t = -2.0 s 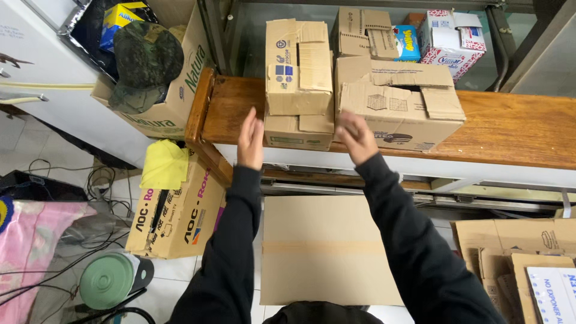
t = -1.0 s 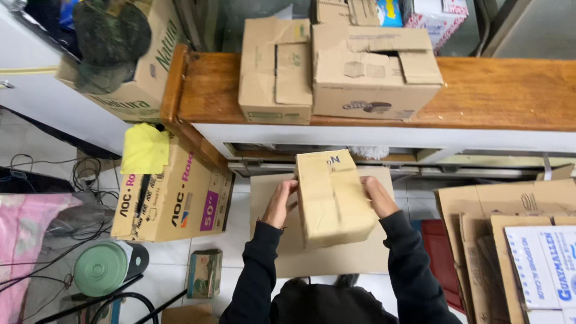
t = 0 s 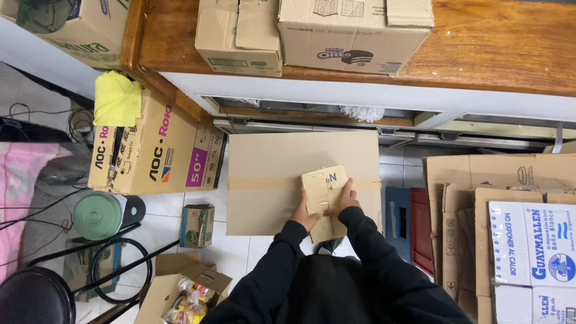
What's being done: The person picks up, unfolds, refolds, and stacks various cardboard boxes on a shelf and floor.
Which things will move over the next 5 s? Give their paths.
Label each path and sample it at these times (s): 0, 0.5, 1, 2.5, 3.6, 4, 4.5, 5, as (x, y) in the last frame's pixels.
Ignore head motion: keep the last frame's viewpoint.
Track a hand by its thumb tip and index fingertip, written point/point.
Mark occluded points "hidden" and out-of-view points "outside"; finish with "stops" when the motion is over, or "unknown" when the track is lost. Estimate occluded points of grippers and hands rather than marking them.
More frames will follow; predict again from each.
small tan cardboard box with meta logo: (326, 200) (308, 190) (293, 162) (370, 166) (558, 268) (528, 250) stops
cardboard box with green print: (239, 38) (239, 38) (239, 38) (239, 38) (239, 38) (239, 38) (239, 38) (245, 70)
left hand: (324, 214)/(304, 187) (300, 194)/(288, 176) (257, 155)/(269, 171) (343, 168)/(349, 158) (356, 214)/(360, 209) (265, 153)/(263, 150) (214, 43)/(184, 29) (197, 89)/(213, 111)
right hand: (322, 213)/(351, 179) (331, 189)/(327, 188) (351, 161)/(333, 163) (374, 218)/(353, 194) (507, 292)/(559, 317) (402, 171)/(420, 163) (292, 69)/(305, 49) (316, 88)/(304, 101)

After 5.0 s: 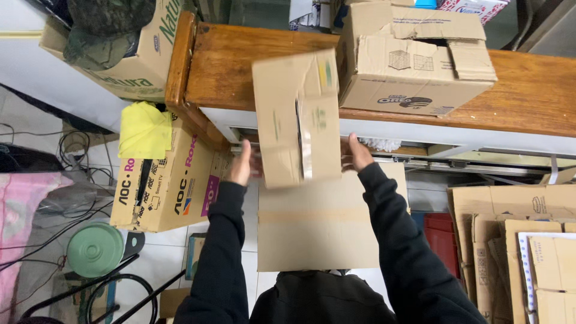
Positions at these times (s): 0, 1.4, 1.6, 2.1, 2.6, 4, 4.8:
cardboard box with green print: (297, 119) (347, 214) (345, 214) (343, 220) (359, 212) (346, 214) (540, 236)
left hand: (247, 137)/(251, 153) (332, 228)/(316, 204) (350, 224)/(306, 201) (320, 202)/(322, 202) (278, 195)/(311, 198) (341, 231)/(309, 195) (426, 270)/(434, 249)
right hand: (352, 131)/(336, 142) (351, 220)/(372, 199) (349, 226)/(365, 204) (369, 223)/(363, 208) (406, 199)/(392, 205) (367, 227)/(379, 196) (531, 275)/(529, 263)

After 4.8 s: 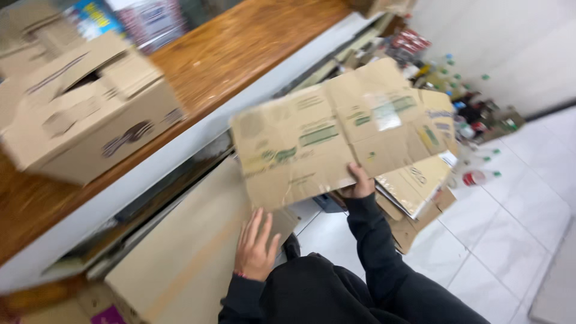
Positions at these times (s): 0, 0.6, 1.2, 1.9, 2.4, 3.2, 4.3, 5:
cardboard box with green print: (333, 133) (377, 145) stops
Oreo cardboard box: (92, 112) (92, 112) (92, 112) (183, 228) (178, 237) (181, 251) (206, 229) (231, 202)
left hand: (278, 237)/(270, 216) (275, 264)/(274, 254) (50, 186)/(41, 187) (98, 245)/(129, 248) (186, 256)/(127, 267) (92, 308)/(132, 282) (188, 274)/(191, 276) (212, 276)/(194, 263)
right hand: (348, 165)/(344, 156) (346, 179)/(339, 184) (209, 99)/(212, 94) (216, 164)/(229, 165) (214, 228)/(212, 171) (257, 165)/(234, 176) (246, 182)/(243, 178) (249, 204)/(245, 203)

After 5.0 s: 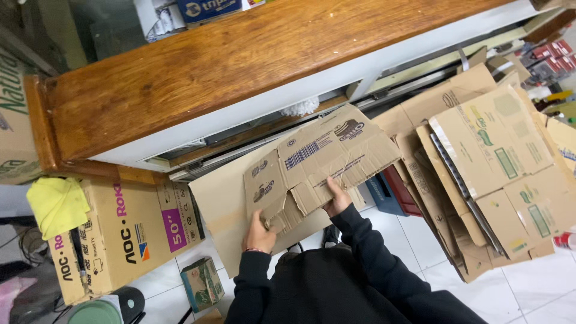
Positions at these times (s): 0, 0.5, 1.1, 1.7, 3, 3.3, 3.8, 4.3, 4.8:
Oreo cardboard box: (317, 167) (315, 183) (309, 184) (314, 189) (324, 198) (310, 194) (293, 201) (288, 198) (297, 195)
left hand: (274, 225)/(261, 207) (249, 238)/(250, 217) (252, 233)/(259, 214) (244, 234)/(256, 217) (257, 218)/(265, 203) (240, 206)/(233, 194) (238, 222)/(231, 215) (238, 239)/(232, 234) (278, 208)/(245, 207)
right hand: (327, 174)/(321, 173) (331, 176)/(325, 174) (316, 200)/(316, 195) (319, 190)/(324, 185) (326, 218)/(333, 209) (333, 223)/(340, 219) (322, 201)/(350, 157) (305, 196)/(298, 162) (324, 173)/(323, 154)

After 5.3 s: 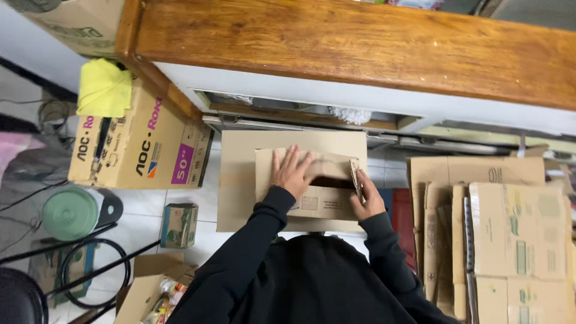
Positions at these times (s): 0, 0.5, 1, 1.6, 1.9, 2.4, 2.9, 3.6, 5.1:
Oreo cardboard box: (311, 184) (307, 183) (302, 183) (308, 184) (305, 186) (308, 180) (306, 190) (300, 185) (294, 193)
left hand: (313, 176)/(312, 152) (321, 176)/(313, 155) (271, 180)/(274, 165) (280, 187)/(255, 174) (253, 169)/(250, 175) (284, 204)/(257, 181) (273, 196)/(255, 185) (308, 176)/(297, 154) (271, 177)/(264, 167)
right hand: (353, 195)/(358, 170) (314, 199)/(315, 182) (296, 221)/(308, 211) (358, 166)/(365, 164) (353, 167)/(350, 183) (365, 176)/(356, 178) (352, 189)/(342, 179) (324, 206)/(319, 185) (300, 221)/(311, 214)

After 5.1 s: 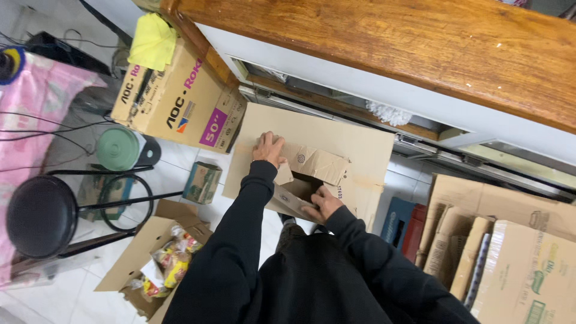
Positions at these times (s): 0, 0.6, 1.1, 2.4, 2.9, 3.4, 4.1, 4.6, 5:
cardboard box with green print: (527, 279) (527, 279) (527, 279) (527, 279) (527, 279) (493, 307) (432, 238) (357, 174) (338, 163)
Oreo cardboard box: (304, 180) (321, 172) (302, 82) outside stops
left hand: (285, 158)/(281, 146) (267, 149)/(270, 163) (222, 110)/(226, 102) (287, 154)/(288, 150) (299, 207)/(295, 210) (315, 239)/(307, 236) (369, 157)/(361, 140) (275, 168)/(273, 147) (262, 172)/(258, 141)
right hand: (302, 209)/(315, 205) (376, 154)/(374, 171) (363, 113)/(378, 84) (330, 156)/(324, 163) outside outside outside/(484, 319) (435, 207)/(444, 193) (439, 163)/(420, 161)

